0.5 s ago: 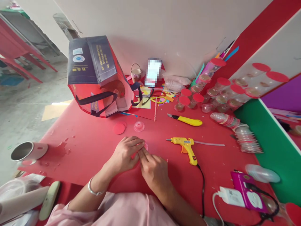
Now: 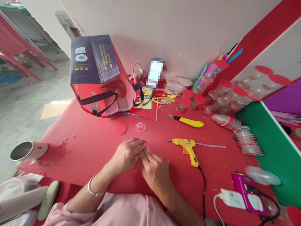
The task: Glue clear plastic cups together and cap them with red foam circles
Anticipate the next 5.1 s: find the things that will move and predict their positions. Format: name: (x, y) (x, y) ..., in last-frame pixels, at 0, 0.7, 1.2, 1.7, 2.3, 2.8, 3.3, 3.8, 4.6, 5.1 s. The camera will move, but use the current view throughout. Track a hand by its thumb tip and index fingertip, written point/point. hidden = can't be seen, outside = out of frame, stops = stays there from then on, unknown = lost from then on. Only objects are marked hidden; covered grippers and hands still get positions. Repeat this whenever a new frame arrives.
left hand: (135, 153)/(148, 146) (136, 151)/(149, 145) (136, 152)/(149, 146) (136, 151)/(149, 146) (140, 152)/(148, 146) (142, 149)/(147, 145) (135, 153)/(147, 146) (134, 150)/(148, 148) (138, 151)/(147, 148) (137, 150)/(148, 148)

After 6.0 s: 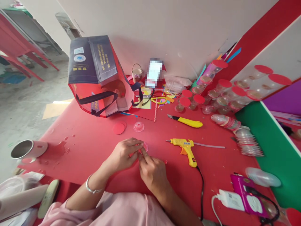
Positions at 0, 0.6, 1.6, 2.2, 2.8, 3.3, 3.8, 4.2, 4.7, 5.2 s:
left hand: (135, 151)/(146, 147) (143, 151)/(146, 145) (142, 148)/(145, 140) (141, 146)/(143, 139) (141, 147)/(144, 139) (141, 146)/(144, 138) stops
right hand: (144, 159)/(139, 153) (143, 166)/(142, 166) (144, 163)/(143, 162) stops

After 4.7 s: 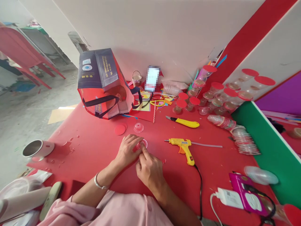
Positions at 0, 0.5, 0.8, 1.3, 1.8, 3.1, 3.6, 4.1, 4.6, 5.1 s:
left hand: (141, 145)/(143, 139) (139, 144)/(142, 139) (141, 145)/(143, 140) (140, 145)/(143, 140) (140, 145)/(142, 142) (140, 146)/(143, 143) (133, 149)/(144, 144) (140, 146)/(143, 144) stops

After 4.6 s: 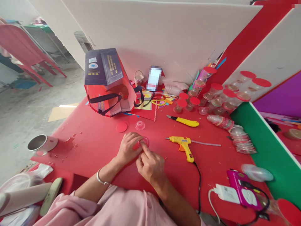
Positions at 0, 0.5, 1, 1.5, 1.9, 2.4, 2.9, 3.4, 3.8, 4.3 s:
left hand: (142, 143)/(143, 139) (142, 143)/(144, 138) (142, 144)/(144, 139) (142, 143)/(144, 138) (141, 142)/(142, 134) (137, 139)/(141, 138) (137, 135)/(144, 141) (148, 160)/(147, 141) (146, 153)/(144, 135) (143, 147)/(144, 139)
right hand: (143, 156)/(143, 159) (144, 157)/(142, 158) (144, 157)/(143, 159) (145, 157)/(144, 159) (147, 152)/(147, 143) (139, 152)/(150, 135) (142, 150)/(153, 136) (143, 149)/(153, 136) (146, 150)/(149, 136) (144, 148)/(148, 140)

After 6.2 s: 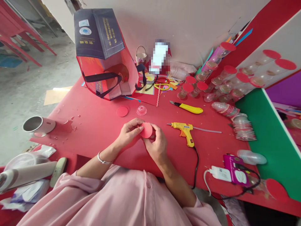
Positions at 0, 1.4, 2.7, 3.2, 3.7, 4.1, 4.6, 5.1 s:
clear plastic cup with red foam circle: (146, 131) (135, 121) (141, 126) stops
pink patterned pen: (159, 95) (159, 101) (157, 136) (158, 139) stops
left hand: (143, 127)/(145, 126) (144, 129)/(136, 117) (147, 130)/(146, 123) (147, 131)/(146, 125) stops
right hand: (146, 134)/(150, 124) (160, 95)/(160, 90) (148, 132)/(144, 129) stops

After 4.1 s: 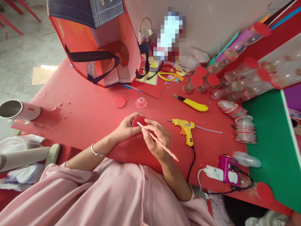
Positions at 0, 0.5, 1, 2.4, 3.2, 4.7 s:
clear plastic cup with red foam circle: (139, 122) (139, 122) (139, 123) (130, 116) (132, 119) (116, 103)
pink patterned pen: (158, 141) (158, 141) (158, 141) (147, 137) (137, 110) (127, 123)
left hand: (146, 128)/(145, 120) (146, 127)/(145, 121) (146, 128)/(145, 121) (126, 104)/(132, 112) (129, 107)/(139, 117) (124, 106)/(116, 97)
right hand: (145, 130)/(143, 128) (146, 130)/(143, 128) (145, 131)/(142, 129) (146, 127)/(143, 128) (131, 124)/(131, 115) (129, 126)/(125, 122)

